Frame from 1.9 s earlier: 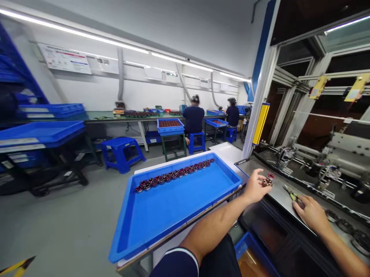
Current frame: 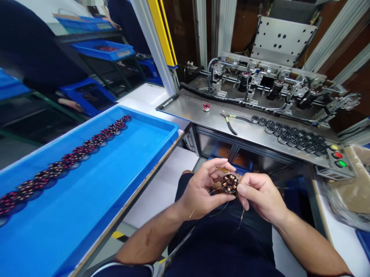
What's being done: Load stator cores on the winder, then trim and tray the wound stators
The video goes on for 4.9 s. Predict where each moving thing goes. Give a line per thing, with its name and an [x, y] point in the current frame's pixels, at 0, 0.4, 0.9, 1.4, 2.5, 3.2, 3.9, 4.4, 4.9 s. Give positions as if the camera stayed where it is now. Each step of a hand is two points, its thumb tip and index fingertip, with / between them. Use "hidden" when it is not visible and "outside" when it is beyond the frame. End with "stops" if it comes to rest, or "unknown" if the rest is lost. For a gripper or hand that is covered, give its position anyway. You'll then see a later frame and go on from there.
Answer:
copper-wound stator: [230, 183] [228, 181] [232, 184] [232, 189] [232, 187] [232, 188] [228, 187] [232, 193] [237, 195]
left hand: [235, 199]/[227, 163] [228, 194]/[220, 162] [233, 198]/[235, 175] [238, 201]/[235, 177] [240, 200]/[237, 177] [240, 202]/[239, 179] [233, 198]/[236, 176] [240, 210]/[240, 185] [246, 215]/[242, 184]
right hand: [235, 187]/[241, 199] [248, 208]/[248, 201] [244, 190]/[248, 198] [241, 200]/[244, 196] [246, 183]/[245, 188] [245, 192]/[244, 198] [243, 191]/[240, 196] [240, 211]/[244, 188] [251, 204]/[247, 204]

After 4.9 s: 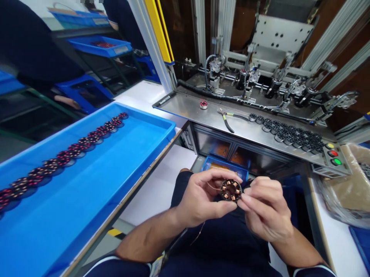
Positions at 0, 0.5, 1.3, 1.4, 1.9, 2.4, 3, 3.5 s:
copper-wound stator: [231, 191] [228, 187] [233, 178] [234, 181] [235, 186] [235, 191] stops
left hand: [238, 210]/[236, 180] [239, 202]/[227, 179] [215, 190]/[232, 173] [213, 190]/[228, 187] [230, 193]/[235, 184] [236, 203]/[235, 183] [231, 199]/[235, 180] [222, 187]/[239, 193]
right hand: [244, 200]/[239, 200] [245, 189]/[239, 192] [247, 180]/[243, 187] [247, 178]/[244, 188] [248, 191]/[243, 194] [244, 180]/[242, 196] [239, 181]/[239, 192] [247, 191]/[241, 193]

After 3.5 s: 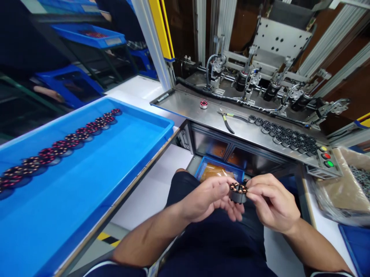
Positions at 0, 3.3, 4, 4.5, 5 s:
copper-wound stator: [238, 192] [234, 201] [238, 180] [233, 172] [244, 183]
left hand: [229, 190]/[243, 195] [223, 184]/[249, 215] [238, 192]/[236, 172] [232, 186]/[226, 170] [240, 199]/[234, 162]

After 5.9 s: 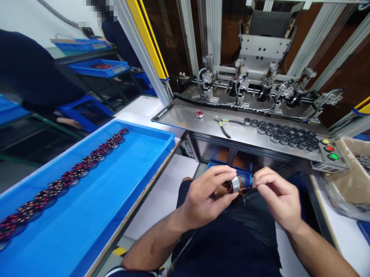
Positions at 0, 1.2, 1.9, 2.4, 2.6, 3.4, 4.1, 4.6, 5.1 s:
copper-wound stator: [234, 184] [206, 183] [199, 171] [201, 170] [209, 171] [209, 174] [208, 177] [211, 181] [216, 183]
green and black wire cutters: [223, 124] [223, 124] [226, 122] [236, 194] [242, 208] [231, 201] [229, 203] [231, 201] [235, 199]
left hand: [235, 194]/[238, 177] [211, 194]/[209, 176] [200, 174]/[201, 166] [206, 178]/[202, 163] [215, 179]/[210, 163] [215, 184]/[211, 167] [209, 185]/[210, 175] [212, 189]/[212, 179] [215, 193]/[217, 184]
right hand: [257, 186]/[256, 190] [232, 154]/[234, 154] [225, 125]/[228, 122] [245, 204]/[233, 191] [243, 240]/[235, 203] [234, 217]/[222, 192] [235, 220]/[221, 191] [237, 216]/[223, 187] [237, 214]/[226, 187]

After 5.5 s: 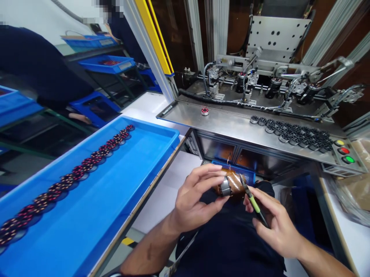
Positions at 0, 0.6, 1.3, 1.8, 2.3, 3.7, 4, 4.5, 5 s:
copper-wound stator: [224, 186] [229, 186] [225, 187] [215, 183] [209, 182] [130, 134] hidden hidden hidden
green and black wire cutters: [253, 202] [254, 216] [249, 212] [257, 201] [257, 204] [228, 117] stops
left hand: [223, 195]/[223, 179] [224, 194]/[230, 186] [222, 194]/[226, 183] [211, 197]/[209, 163] [201, 189]/[209, 160] [146, 133]/[141, 130] [150, 133]/[145, 129] [149, 133]/[143, 129] [137, 149]/[140, 146]
right hand: [254, 217]/[244, 187] [266, 247]/[257, 205] [257, 239]/[239, 200] [261, 222]/[254, 194] [261, 223]/[253, 195] [228, 121]/[231, 117] stops

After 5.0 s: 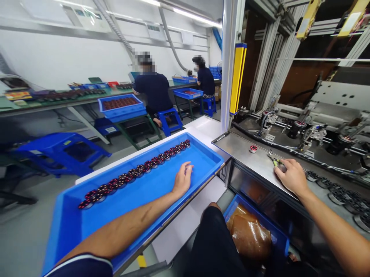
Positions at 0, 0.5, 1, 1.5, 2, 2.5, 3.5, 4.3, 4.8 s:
red-wound stator: [253, 148] [253, 148] [259, 160] [292, 252] [299, 261] [304, 267] [298, 272] outside outside
green and black wire cutters: [277, 162] [277, 164] [280, 168] [289, 178] stops
left hand: [191, 167]/[192, 163] [253, 145]/[251, 141] [268, 170]/[263, 147] [297, 276]/[304, 234] outside/[320, 247] outside/[317, 248] outside/[317, 271] outside outside
right hand: [276, 167]/[278, 162] [274, 168]/[277, 164] [276, 168]/[278, 164] outside outside outside outside outside outside

